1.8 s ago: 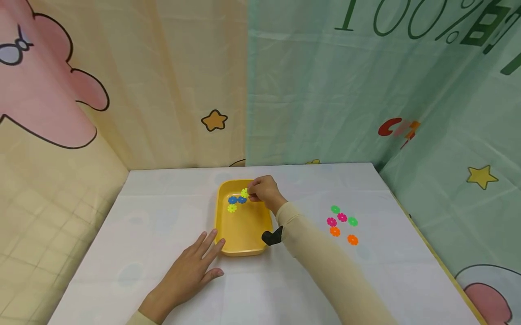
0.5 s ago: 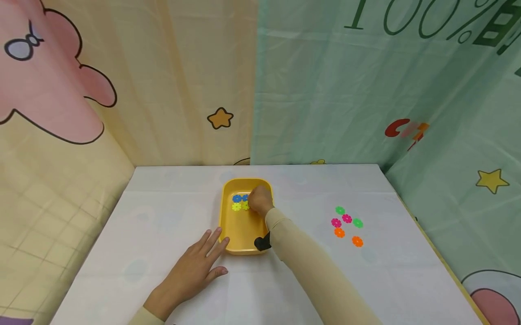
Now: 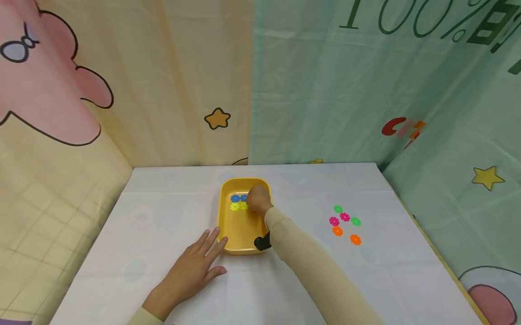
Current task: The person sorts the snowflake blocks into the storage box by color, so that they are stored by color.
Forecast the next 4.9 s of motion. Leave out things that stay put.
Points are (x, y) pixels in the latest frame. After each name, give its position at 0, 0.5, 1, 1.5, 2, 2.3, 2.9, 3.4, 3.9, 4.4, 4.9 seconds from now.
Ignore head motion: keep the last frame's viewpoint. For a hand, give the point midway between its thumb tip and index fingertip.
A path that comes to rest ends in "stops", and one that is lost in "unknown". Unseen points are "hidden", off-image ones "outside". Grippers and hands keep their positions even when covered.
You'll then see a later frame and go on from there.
green snowflake block: (356, 221) (356, 221) (356, 221) (356, 221) (356, 221) (357, 221) (355, 220) (355, 220) (356, 221) (355, 218) (345, 205)
right hand: (246, 201) (248, 186) (298, 182) (336, 197) (353, 213) (355, 219) (356, 222) (356, 222) (358, 222) (357, 216) (348, 201)

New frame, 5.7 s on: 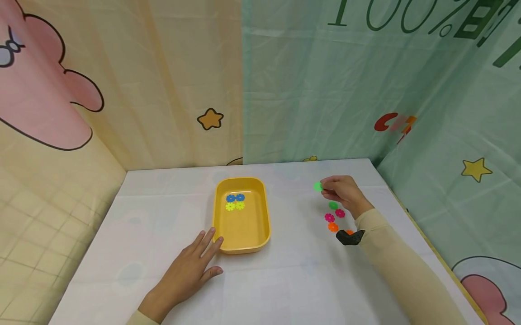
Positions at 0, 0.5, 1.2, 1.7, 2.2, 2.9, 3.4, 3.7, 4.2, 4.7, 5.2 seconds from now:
green snowflake block: (318, 187) (294, 181) (267, 183) (255, 186) (242, 192) (229, 210) (228, 215) stops
right hand: (320, 183) (295, 179) (269, 181) (256, 184) (243, 189) (231, 208) (231, 212) (231, 214) (234, 209) (254, 185) (307, 170)

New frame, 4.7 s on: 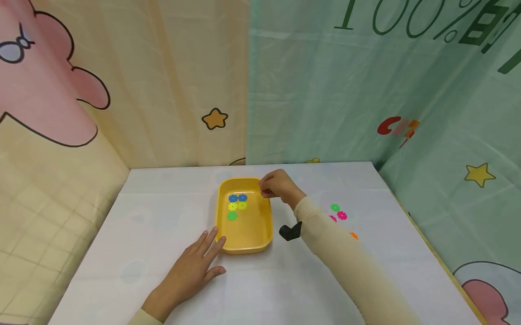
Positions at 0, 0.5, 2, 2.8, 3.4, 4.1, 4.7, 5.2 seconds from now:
green snowflake block: (335, 208) (335, 208) (334, 208) (334, 208) (332, 206) (319, 193) (310, 192) (303, 194)
right hand: (258, 186) (310, 171) (332, 206) (333, 208) (334, 202) (321, 189) (310, 189) (304, 191)

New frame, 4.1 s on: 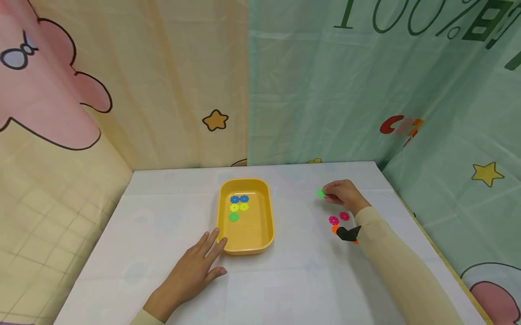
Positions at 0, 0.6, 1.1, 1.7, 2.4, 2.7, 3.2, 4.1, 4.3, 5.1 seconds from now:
green snowflake block: (321, 193) (311, 193) (304, 195) (290, 193) (250, 201) (245, 206) (244, 211) (243, 218) stops
right hand: (323, 190) (311, 190) (305, 192) (292, 190) (251, 199) (246, 203) (246, 209) (249, 213) (249, 213) (242, 205)

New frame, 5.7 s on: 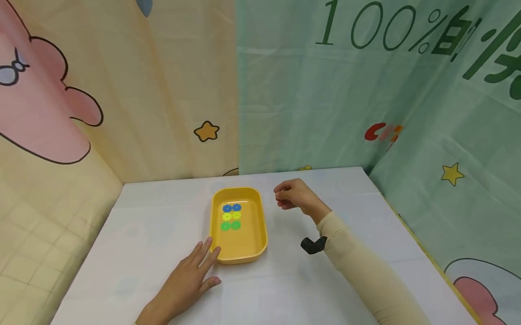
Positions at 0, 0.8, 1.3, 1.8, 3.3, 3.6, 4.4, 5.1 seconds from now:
pink snowflake block: (334, 221) (334, 221) (334, 221) (334, 221) (335, 220) (335, 220) (335, 220) (320, 204)
right hand: (273, 195) (317, 207) (333, 212) (334, 216) (334, 222) (335, 222) (336, 218) (321, 202)

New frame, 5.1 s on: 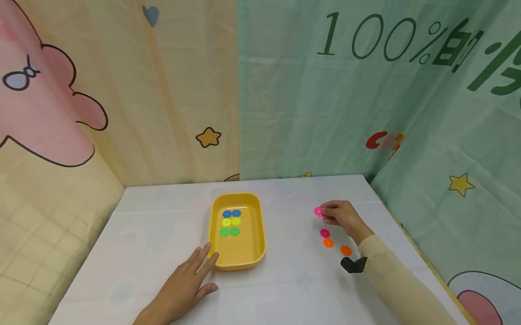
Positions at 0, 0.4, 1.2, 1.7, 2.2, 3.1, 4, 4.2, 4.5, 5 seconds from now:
pink snowflake block: (319, 211) (310, 204) (273, 203) (248, 214) (228, 233) (223, 243) stops
right hand: (320, 209) (312, 202) (274, 200) (249, 212) (229, 232) (224, 240) (256, 198) (282, 197) (314, 203) (332, 221)

